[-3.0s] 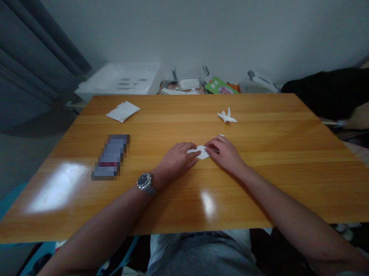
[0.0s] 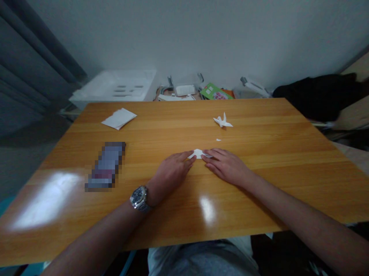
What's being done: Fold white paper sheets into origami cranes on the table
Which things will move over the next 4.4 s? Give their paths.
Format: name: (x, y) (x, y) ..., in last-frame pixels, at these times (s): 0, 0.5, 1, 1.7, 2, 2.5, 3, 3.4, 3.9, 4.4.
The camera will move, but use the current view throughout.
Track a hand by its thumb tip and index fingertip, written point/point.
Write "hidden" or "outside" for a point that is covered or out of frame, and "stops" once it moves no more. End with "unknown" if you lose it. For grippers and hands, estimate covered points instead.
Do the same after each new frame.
left hand: (190, 165)/(196, 158) (190, 166)/(194, 157) (194, 170)/(196, 157) (186, 164)/(194, 156) (194, 164)/(195, 158) (194, 160)/(195, 158) (195, 159)/(194, 159) (194, 157)/(193, 158) (193, 156)/(195, 154) (194, 164)/(195, 158)
right hand: (208, 166)/(202, 159) (209, 172)/(203, 159) (202, 182)/(195, 170) (202, 160)/(196, 157) (201, 161)/(198, 158) (199, 160)/(197, 159) (200, 159)/(198, 161) (199, 156)/(197, 158) (201, 162)/(196, 160) (204, 164)/(197, 158)

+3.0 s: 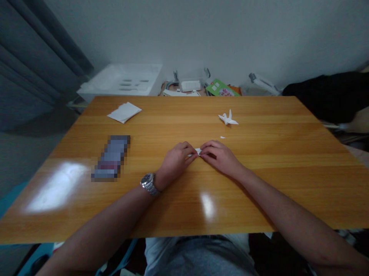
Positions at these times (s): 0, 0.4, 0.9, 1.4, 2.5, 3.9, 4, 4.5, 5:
left hand: (197, 156)/(196, 156) (196, 153)/(195, 154) (196, 152)/(197, 151) (197, 160)/(198, 154) (188, 167)/(195, 156) (197, 159)/(198, 157) stops
right hand: (202, 155)/(200, 157) (202, 153)/(200, 154) (203, 158)/(199, 156) (207, 161)/(200, 155) (211, 161)/(202, 155) (203, 156)/(201, 157) stops

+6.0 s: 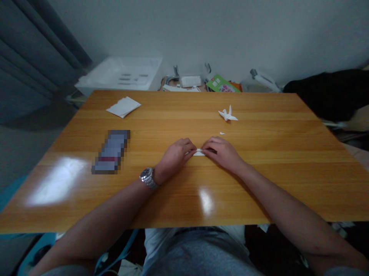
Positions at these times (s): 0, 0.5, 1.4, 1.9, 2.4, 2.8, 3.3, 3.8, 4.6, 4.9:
left hand: (196, 151)/(196, 152) (194, 150)/(194, 151) (197, 151)/(196, 151) (192, 149)/(192, 149) (193, 148)/(194, 147) (197, 155)/(198, 154) (196, 152)/(196, 152) (196, 151)/(195, 151) (197, 157)/(197, 153) (198, 161)/(200, 151)

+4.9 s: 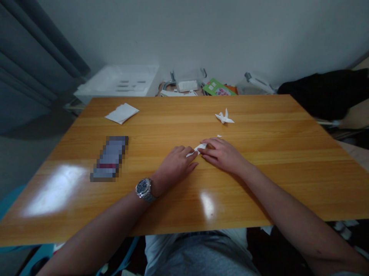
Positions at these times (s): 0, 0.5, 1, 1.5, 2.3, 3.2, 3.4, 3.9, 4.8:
left hand: (197, 164)/(198, 154) (199, 167)/(200, 155) (199, 166)/(201, 155) (196, 161)/(201, 155) (198, 164)/(203, 152) (194, 175)/(201, 164) (194, 176)/(201, 164) (195, 176)/(202, 164) (198, 177)/(203, 167)
right hand: (204, 156)/(198, 152) (205, 156)/(199, 150) (206, 157)/(199, 148) (207, 156)/(199, 147) (204, 154)/(196, 145) (205, 154)/(196, 145) (205, 161)/(196, 150) (205, 151)/(198, 141) (205, 150)/(197, 140)

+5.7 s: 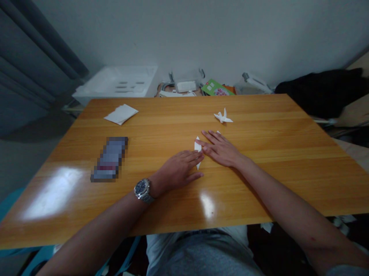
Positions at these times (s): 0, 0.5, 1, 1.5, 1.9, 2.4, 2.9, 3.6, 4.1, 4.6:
left hand: (203, 176)/(205, 158) (198, 174)/(205, 160) (194, 164)/(199, 153) (193, 162)/(198, 153) (193, 162)/(198, 151) (193, 159)/(198, 151) (194, 157)/(198, 152) (194, 156)/(195, 155) stops

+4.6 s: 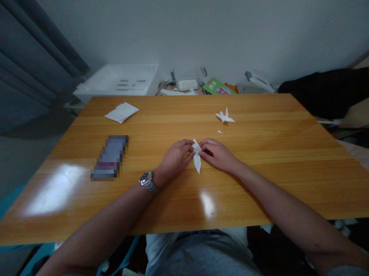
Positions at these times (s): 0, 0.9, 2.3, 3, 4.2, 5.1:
partly folded white origami paper: (197, 156) (197, 154) (191, 149) (193, 145) (191, 147) (188, 148)
left hand: (194, 153)/(195, 152) (194, 152)/(193, 149) (190, 151)/(191, 146) (192, 156)/(195, 147) (192, 160)/(197, 148) (192, 160)/(195, 148)
right hand: (200, 153)/(198, 153) (199, 152)/(198, 149) (202, 152)/(196, 149) (204, 150)/(199, 146) (197, 158)/(192, 141) (194, 157)/(192, 141)

